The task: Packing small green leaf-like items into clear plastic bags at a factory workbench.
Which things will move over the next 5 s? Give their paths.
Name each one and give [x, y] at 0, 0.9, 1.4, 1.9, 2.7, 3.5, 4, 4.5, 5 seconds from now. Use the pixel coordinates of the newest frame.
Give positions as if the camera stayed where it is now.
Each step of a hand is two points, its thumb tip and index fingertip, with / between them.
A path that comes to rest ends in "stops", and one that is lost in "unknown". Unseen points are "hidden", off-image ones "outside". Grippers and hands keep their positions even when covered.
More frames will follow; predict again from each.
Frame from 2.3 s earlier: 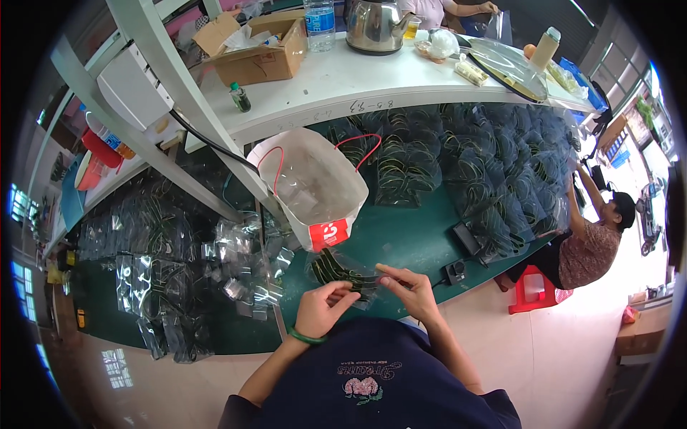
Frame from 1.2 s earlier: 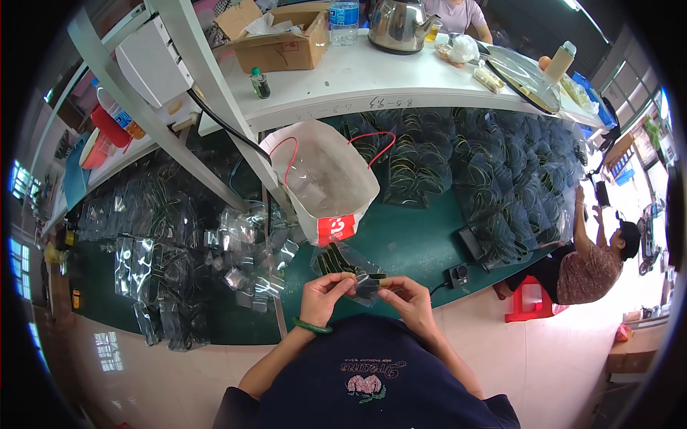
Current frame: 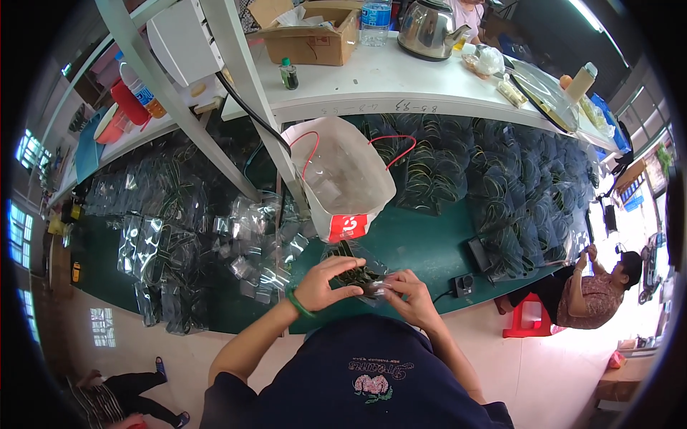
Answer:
clear plastic bag of green leaf-like items: [352, 270] [370, 272] [370, 273] [373, 274] [381, 267] [378, 266] [388, 268] [381, 266] [376, 266]
left hand: [361, 290]/[363, 265] [366, 281]/[367, 275] [363, 282]/[364, 279] [370, 284]/[367, 277] [389, 281]/[390, 269] [387, 281]/[385, 267] [394, 271]/[398, 268] [311, 239]/[308, 232] [293, 255]/[289, 251]
right hand: [383, 294]/[380, 286] [390, 274]/[389, 266] [392, 276]/[387, 272] [393, 278]/[395, 278] [414, 280]/[419, 262] [408, 287]/[411, 265] [418, 284]/[420, 265] [440, 277]/[445, 261] [375, 278]/[371, 265]

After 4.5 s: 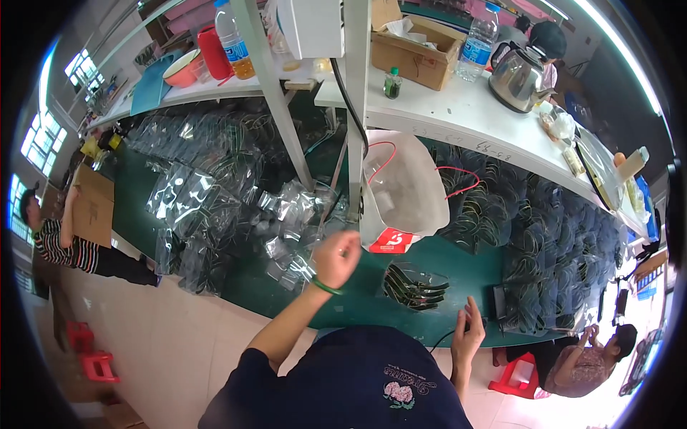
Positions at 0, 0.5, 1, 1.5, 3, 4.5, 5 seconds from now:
small clear plastic sleeve: hidden [337, 243] [402, 290] [405, 282] hidden hidden hidden
left hand: [358, 244]/[357, 236] [335, 253]/[332, 248] [395, 288]/[393, 285] [397, 290]/[397, 285] [394, 289]/[398, 285] [400, 285]/[406, 279] [392, 297]/[400, 287]
right hand: [464, 312]/[472, 299] [411, 297]/[412, 284] [408, 295]/[409, 286] [406, 289]/[408, 285] [426, 310]/[427, 309] unknown

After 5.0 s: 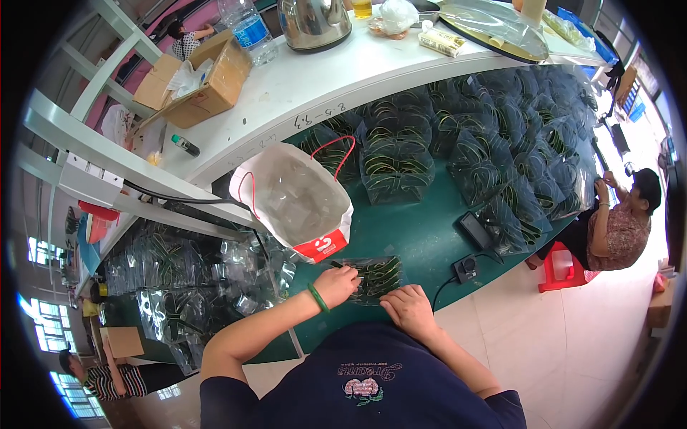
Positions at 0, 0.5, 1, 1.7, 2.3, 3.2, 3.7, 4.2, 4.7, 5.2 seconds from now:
clear plastic bag of green leaf-like items: [371, 278] [373, 278] [371, 281] [373, 277] [375, 271] [375, 271] [367, 275] [367, 274] [358, 279] [366, 277]
left hand: [354, 294]/[357, 281] [353, 286]/[353, 279] [348, 294]/[349, 288] [352, 283]/[349, 281] [353, 274]/[351, 272] [354, 273]/[353, 271] [350, 284]/[342, 277] [351, 287]/[339, 277] [340, 314]/[346, 308] [355, 310]/[346, 288]
right hand: [382, 304]/[386, 301] [383, 305]/[386, 301] [384, 307]/[386, 303] [385, 306]/[386, 301] [371, 295]/[382, 295] [385, 296]/[388, 292] [385, 298]/[384, 290] [381, 309]/[369, 296] [396, 278]/[385, 270] [375, 303]/[379, 296]

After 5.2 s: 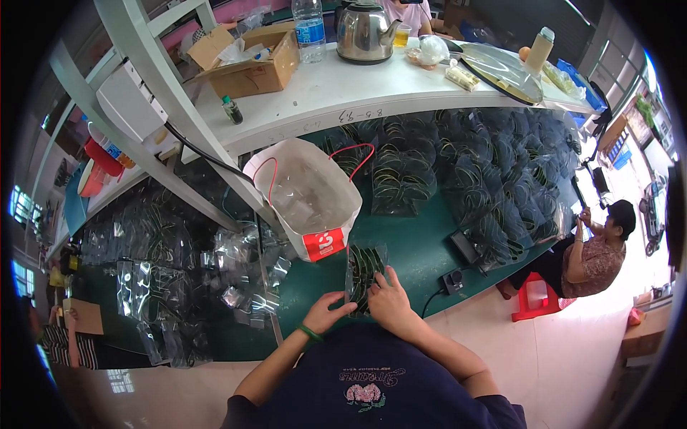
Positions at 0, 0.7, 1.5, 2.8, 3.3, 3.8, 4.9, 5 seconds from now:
left hand: [351, 308]/[341, 287] [358, 321]/[346, 286] [366, 297]/[369, 295] [360, 302]/[368, 300] [357, 306]/[369, 302] [358, 298]/[365, 295] stops
right hand: [372, 301]/[376, 295] [381, 294]/[370, 285] [391, 327]/[382, 316] [379, 319]/[370, 310] [379, 319]/[375, 315] [382, 315]/[373, 309] [380, 295]/[383, 287] [381, 296]/[384, 286]

